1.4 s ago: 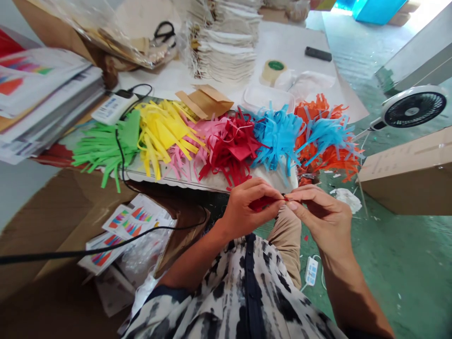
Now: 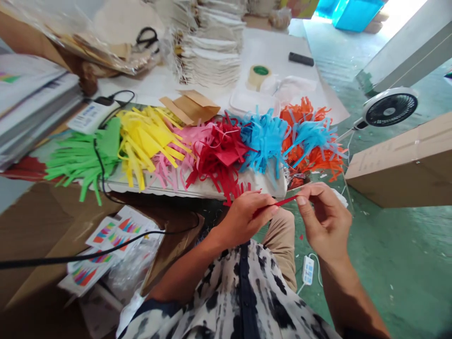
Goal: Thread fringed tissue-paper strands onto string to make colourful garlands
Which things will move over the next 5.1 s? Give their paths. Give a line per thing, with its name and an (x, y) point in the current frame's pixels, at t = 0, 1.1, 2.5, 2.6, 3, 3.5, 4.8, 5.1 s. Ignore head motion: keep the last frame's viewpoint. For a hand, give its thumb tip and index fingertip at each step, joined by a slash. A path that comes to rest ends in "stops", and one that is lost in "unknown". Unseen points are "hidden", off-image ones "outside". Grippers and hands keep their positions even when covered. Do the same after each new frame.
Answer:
red tissue-paper tassel: (264, 207) (300, 117) (303, 124) stops
red fringed tissue-paper sheet: (226, 153) (226, 153) (226, 163) (227, 161) (229, 161) (227, 166) hidden (273, 182)
left hand: (278, 207)/(273, 218) (261, 197)/(265, 202) (226, 164)/(221, 155) (224, 166)/(222, 158) (221, 166)/(223, 165) (223, 149)/(224, 150) (225, 160)/(212, 114) (271, 181)/(292, 160)
right hand: (299, 197)/(296, 198) (293, 151)/(288, 153) (233, 156)/(231, 157) (234, 154)/(231, 156) (239, 157)/(235, 158) (224, 163)/(229, 154) unknown

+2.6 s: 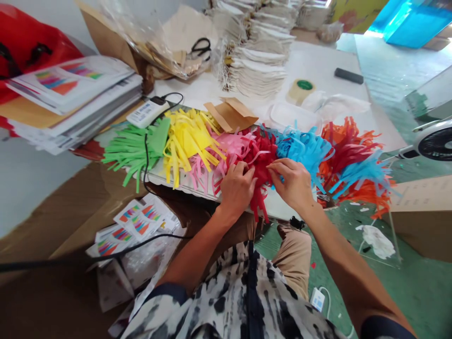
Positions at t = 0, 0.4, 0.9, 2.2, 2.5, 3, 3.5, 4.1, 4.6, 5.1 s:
red fringed tissue-paper sheet: (260, 173) (261, 173) (261, 179) hidden (338, 219) (336, 211) (309, 208) (329, 217) (330, 211) (316, 198)
left hand: (256, 178)/(255, 170) (252, 176)/(254, 176) (261, 162)/(261, 163) (311, 199)/(309, 148) (341, 222)/(382, 208) (335, 208)/(332, 212) (299, 203)/(305, 203) (294, 214)/(332, 174) (313, 194)/(326, 194) (269, 173)/(292, 151)
right hand: (271, 169)/(266, 169) (276, 172)/(270, 172) (259, 176)/(265, 168) unknown

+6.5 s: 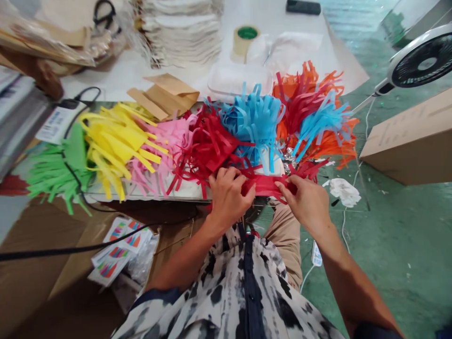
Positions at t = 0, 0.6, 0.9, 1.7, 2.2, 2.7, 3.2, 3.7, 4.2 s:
red fringed tissue-paper sheet: (266, 186) (269, 185) (274, 186) (276, 186) (271, 185) (263, 198) (271, 187) (272, 181) (257, 188)
left hand: (252, 184)/(246, 187) (266, 198)/(276, 191) (266, 201)/(277, 193) (270, 211)/(277, 199) (264, 205)/(270, 195) (253, 211)/(262, 210) (251, 193)/(259, 191) (247, 172)/(260, 163) (190, 167)/(188, 130)
right hand: (277, 182)/(287, 189) (278, 181)/(289, 186) (296, 181)/(294, 174) (288, 210)/(280, 201) (275, 198)/(269, 195) (273, 211)/(263, 204) (311, 200)/(300, 193) (298, 192)/(289, 182) (293, 190)/(277, 185)

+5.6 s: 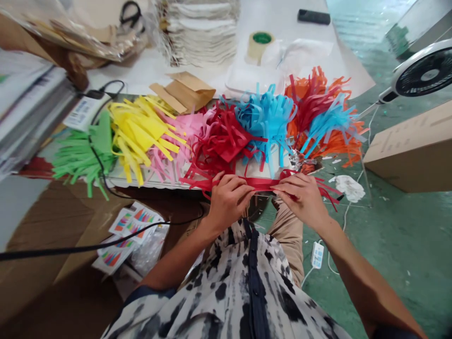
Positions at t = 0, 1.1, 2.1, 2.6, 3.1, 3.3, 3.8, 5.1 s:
left hand: (252, 191)/(253, 192) (252, 189)/(262, 188) (265, 188)/(261, 185) (251, 179)/(246, 180) (258, 185)/(262, 184) (239, 180)/(243, 184) (258, 180)/(258, 181) (250, 197)/(256, 187)
right hand: (276, 191)/(273, 190) (280, 191)/(269, 187) (275, 185)/(275, 185) (277, 178)/(281, 182) (280, 189)/(271, 186) (288, 190)/(279, 186) (272, 182)/(272, 182) (274, 191)/(267, 185)

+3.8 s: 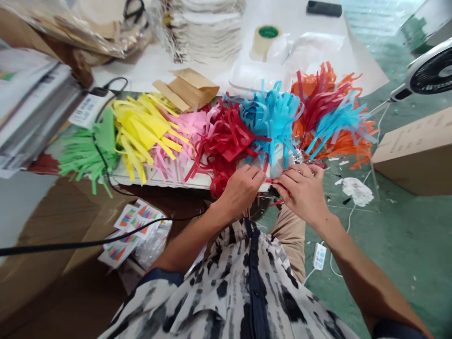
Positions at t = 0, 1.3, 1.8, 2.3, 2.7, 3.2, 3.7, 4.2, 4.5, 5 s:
red fringed tissue-paper sheet: (269, 180) (264, 185) (264, 195) (273, 210) (272, 199) (244, 208) (232, 175) (225, 175) (234, 187) (245, 212)
left hand: (261, 180)/(260, 182) (252, 198)/(259, 188) (264, 200)/(262, 199) (295, 198)/(282, 193) (290, 184)/(275, 184) (265, 196)/(254, 200) (253, 165)/(248, 162) (236, 146)/(236, 148) (257, 163)/(254, 165) (274, 188)/(270, 186)
right hand: (275, 183)/(275, 183) (277, 193)/(270, 186) (275, 193)/(266, 190) (295, 178)/(289, 183) (287, 169)/(279, 174) (266, 74)/(266, 85) (250, 86)/(251, 85) (243, 112)/(246, 118) (257, 152)/(257, 153) (274, 179)/(269, 178)

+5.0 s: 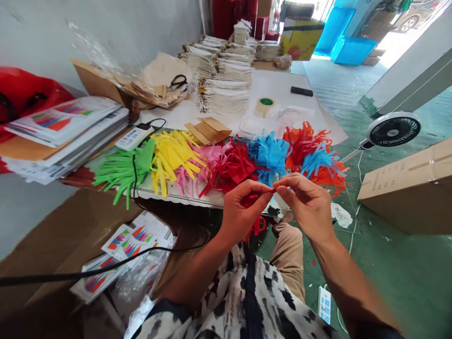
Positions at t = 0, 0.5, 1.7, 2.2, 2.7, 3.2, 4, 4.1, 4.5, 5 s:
red fringed tissue-paper sheet: (257, 209) (266, 215) (318, 140) (298, 145) stops
pink fringed tissue-paper sheet: (210, 158) (210, 158) (210, 158) (210, 158) (207, 159) (209, 163) (208, 161) (209, 163) (202, 165) (203, 168)
left hand: (276, 193)/(272, 194) (285, 201)/(272, 197) (240, 180)/(245, 171) (235, 152)/(239, 147) (187, 156)/(192, 146) (197, 156)/(203, 151) (205, 149)/(206, 148) (207, 147)/(206, 147) (198, 139)/(197, 144) (195, 149)/(196, 156)
right hand: (275, 188)/(272, 189) (282, 195)/(280, 197) (330, 147)/(331, 134) (269, 153)/(263, 150) (213, 145)/(216, 149) (222, 154)/(221, 155) (277, 187)/(275, 176) (256, 174)/(253, 165) (211, 149)/(212, 151) (213, 154)/(211, 156)

